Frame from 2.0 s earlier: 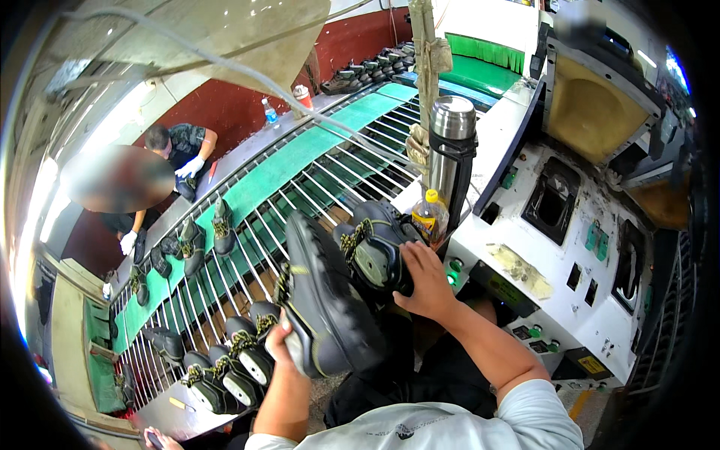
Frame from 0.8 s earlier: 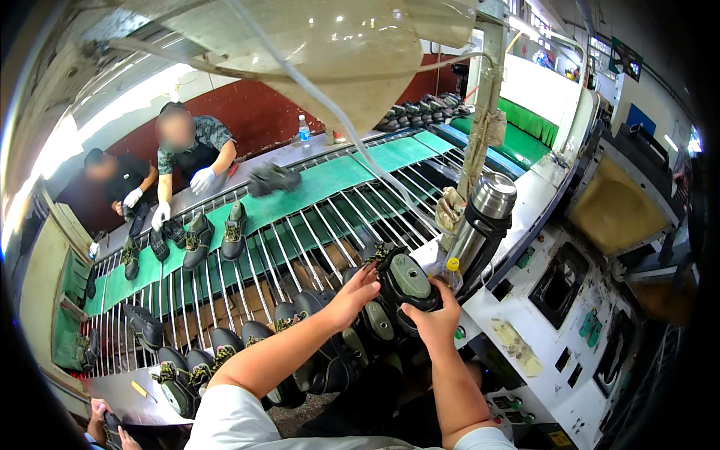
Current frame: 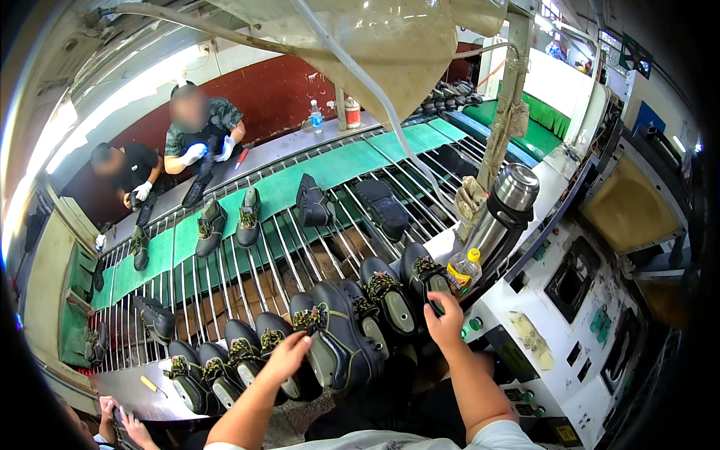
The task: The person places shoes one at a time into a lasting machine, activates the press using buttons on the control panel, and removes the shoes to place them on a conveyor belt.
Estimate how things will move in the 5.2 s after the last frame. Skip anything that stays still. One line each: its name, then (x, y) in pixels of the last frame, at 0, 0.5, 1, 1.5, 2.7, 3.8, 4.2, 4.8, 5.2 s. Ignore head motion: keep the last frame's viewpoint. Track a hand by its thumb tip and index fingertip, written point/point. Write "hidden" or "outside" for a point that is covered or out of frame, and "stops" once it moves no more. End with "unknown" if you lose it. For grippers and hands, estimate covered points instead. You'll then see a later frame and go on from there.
black high-top safety shoe: (314, 204) (314, 204) (314, 204) (314, 204) (320, 225) (621, 382) (638, 337) (629, 348) (629, 348)
black high-top safety shoe: (341, 335) (342, 338) (331, 317) (391, 173) (431, 179) stops
left hand: (311, 340)/(306, 337) (321, 350)/(303, 330) (285, 311)/(298, 309) (373, 161)/(373, 167) (310, 210)/(321, 215) (407, 381)/(406, 381) (417, 381)/(417, 382) (518, 435)/(513, 435) (497, 405)/(497, 404)
right hand: (428, 306)/(431, 296) (460, 362)/(461, 356) (471, 381)/(474, 377) (465, 384)/(469, 379) (459, 384)/(465, 383) (622, 389)/(638, 381) (638, 330)/(656, 321) outside (531, 432)/(527, 434)

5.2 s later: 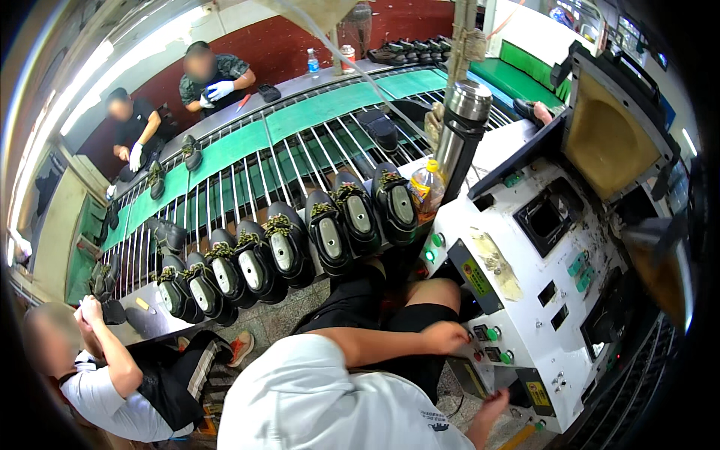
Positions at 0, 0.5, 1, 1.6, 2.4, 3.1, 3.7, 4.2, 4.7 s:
black shoe with yellow laces: (396, 204) (397, 199) (380, 176) (379, 145) (387, 140) stops
black shoe with yellow laces: (357, 210) (357, 210) (349, 186) (356, 155) (365, 151) stops
black shoe with yellow laces: (327, 232) (329, 229) (323, 204) (322, 162) (332, 158) stops
black shoe with yellow laces: (288, 243) (288, 243) (288, 243) (288, 243) (283, 234) (276, 181) (292, 177) stops
black shoe with yellow laces: (258, 261) (258, 261) (258, 261) (258, 261) (256, 247) (254, 194) (269, 188) stops
black shoe with yellow laces: (228, 268) (228, 268) (228, 268) (228, 268) (228, 246) (232, 197) (248, 193) stops
left hand: (462, 342)/(464, 341) (358, 260)/(320, 239) (347, 224)/(319, 211) (345, 178)/(330, 174) (243, 267)/(225, 266) (240, 210)/(226, 208) (149, 280)/(149, 278) (172, 295)/(177, 304) (176, 299)/(179, 310)
right hand: (503, 389)/(498, 390) (372, 252)/(404, 217) (353, 215)/(369, 195) (364, 179)/(377, 158) (262, 290)/(275, 258) (261, 221)/(267, 192) (244, 293)/(242, 268) (203, 245)/(210, 231) (180, 231)/(190, 223)

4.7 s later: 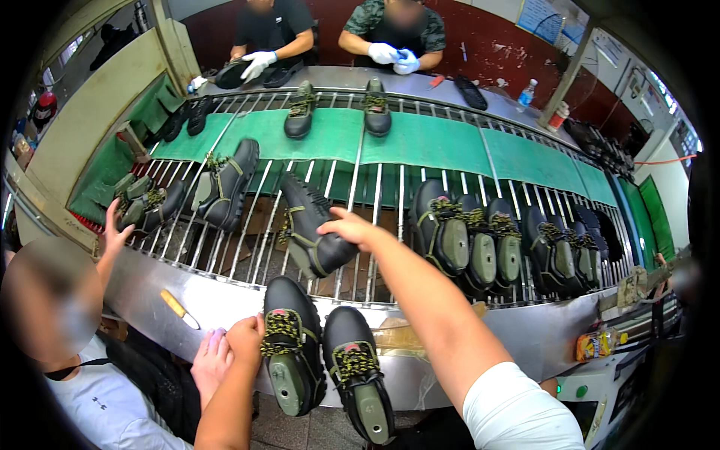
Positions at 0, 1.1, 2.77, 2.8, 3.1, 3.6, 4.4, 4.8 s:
black shoe with yellow laces: (359, 375) hidden (366, 379) (361, 380) (371, 345) (409, 238) (417, 246) (417, 246)
black shoe with yellow laces: (291, 345) hidden (303, 352) (298, 351) (325, 298) (360, 234) stops
left hand: (259, 316)/(255, 331) (441, 405)/(432, 401) (309, 378)/(269, 349) (307, 377)/(268, 348) (319, 333)/(292, 299) (350, 277)/(323, 243) (360, 308)/(345, 296) (395, 353)/(377, 337)

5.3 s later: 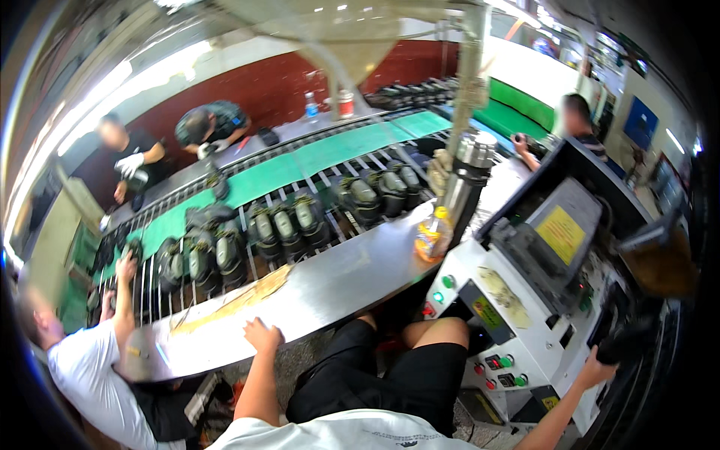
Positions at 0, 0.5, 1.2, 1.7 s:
black high-top safety shoe: (624, 337) (368, 328) (184, 323) (184, 323)
left hand: (273, 328)/(256, 320) (315, 345)/(344, 314) (165, 295)/(156, 279) (233, 220)/(234, 211)
right hand: (602, 347)/(620, 355) (401, 375)/(403, 341) (307, 308)/(310, 303) (297, 314)/(303, 312)

